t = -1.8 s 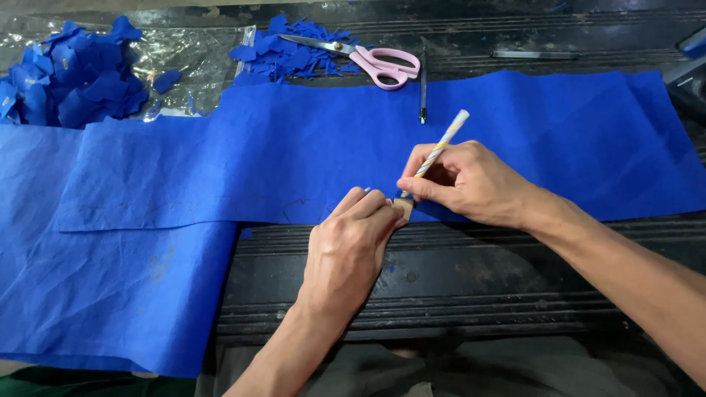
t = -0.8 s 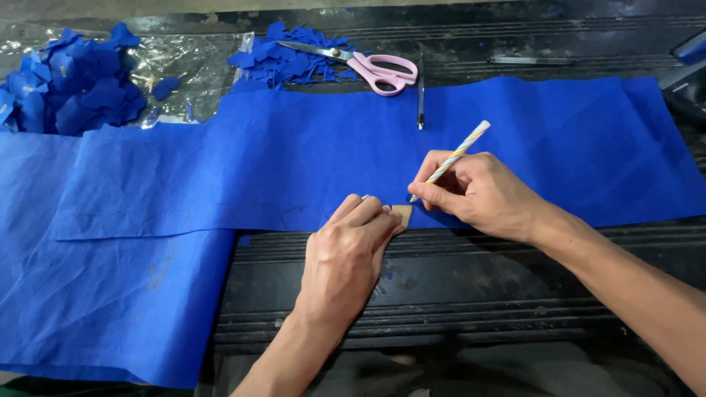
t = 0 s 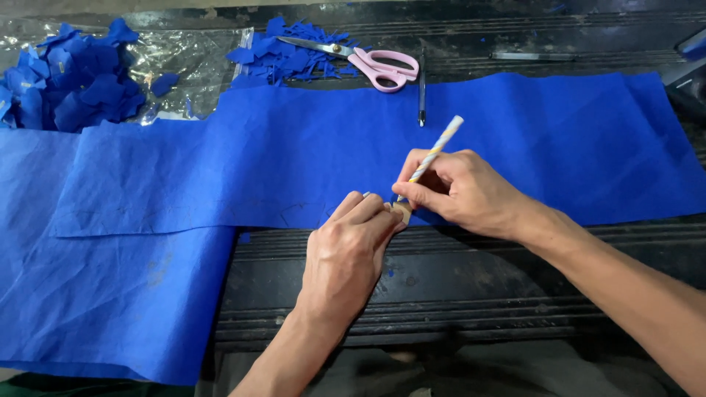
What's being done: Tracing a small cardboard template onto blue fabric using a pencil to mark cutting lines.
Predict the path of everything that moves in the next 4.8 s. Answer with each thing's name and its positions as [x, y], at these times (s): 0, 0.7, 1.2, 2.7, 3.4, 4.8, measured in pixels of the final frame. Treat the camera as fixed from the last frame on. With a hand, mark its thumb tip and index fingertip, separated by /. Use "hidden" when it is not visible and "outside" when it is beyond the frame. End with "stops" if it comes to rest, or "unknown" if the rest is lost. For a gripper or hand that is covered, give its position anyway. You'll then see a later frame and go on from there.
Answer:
yellow and white striped pencil: [429, 158] [444, 156] [447, 157] [447, 158] [447, 212] [438, 212]
left hand: [405, 218]/[398, 230] [404, 217]/[397, 228] [402, 216]/[396, 229] [406, 216]/[400, 227] [408, 216]/[401, 225] [393, 243]/[402, 225]
right hand: [395, 189]/[407, 196] [408, 186]/[420, 193] [411, 185]/[424, 195] [414, 189]/[423, 195] [412, 209]/[410, 195] [408, 218]/[393, 195]

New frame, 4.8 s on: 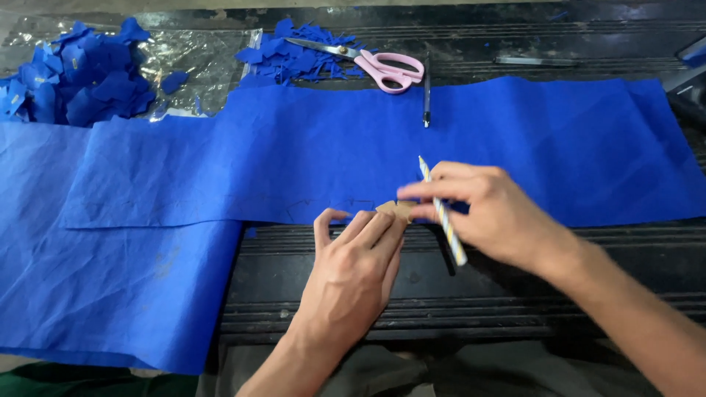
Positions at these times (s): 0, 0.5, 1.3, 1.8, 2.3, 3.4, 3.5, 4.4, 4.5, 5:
yellow and white striped pencil: [441, 211] [439, 147] [411, 165] [408, 163] [414, 159] [421, 158] [420, 156] [425, 157] [421, 159] [436, 159]
left hand: [397, 239]/[405, 223] [397, 237]/[401, 233] [393, 235]/[395, 232] [395, 240]/[401, 221] [393, 238]/[397, 230] stops
right hand: [411, 216]/[397, 193] [393, 178]/[399, 166] [379, 202]/[380, 197] [386, 202]/[379, 199] [397, 198]/[386, 195] [402, 198]/[392, 194] [402, 198]/[391, 193] [405, 199]/[396, 192] [401, 200]/[392, 193] [397, 194]/[399, 189]

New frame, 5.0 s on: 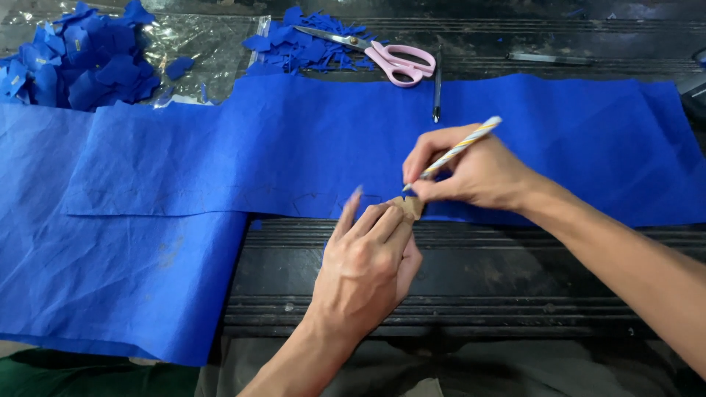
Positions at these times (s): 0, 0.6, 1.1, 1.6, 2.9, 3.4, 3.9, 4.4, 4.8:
yellow and white striped pencil: [451, 153] [522, 221] [429, 247] [429, 248] [470, 234] [501, 178] [447, 163] [436, 171] [447, 173]
small cardboard template: [407, 207] [411, 210] [399, 209] [398, 210] [405, 208] [364, 177] [367, 191] [366, 193] [361, 193]
left hand: [407, 233]/[413, 227] [395, 214]/[410, 204] [399, 212]/[404, 191] [396, 216]/[396, 190] [402, 209]/[405, 191] [369, 210]/[364, 191] [366, 211]/[369, 191] [373, 204]/[374, 189] [370, 196]/[365, 186]
right hand: [410, 188]/[412, 183] [475, 197]/[466, 184] [396, 225]/[398, 223] [396, 232]/[399, 234] [428, 202]/[428, 205] [464, 161]/[455, 161] [401, 194]/[401, 184] [397, 204]/[401, 198] [397, 199]/[406, 193]

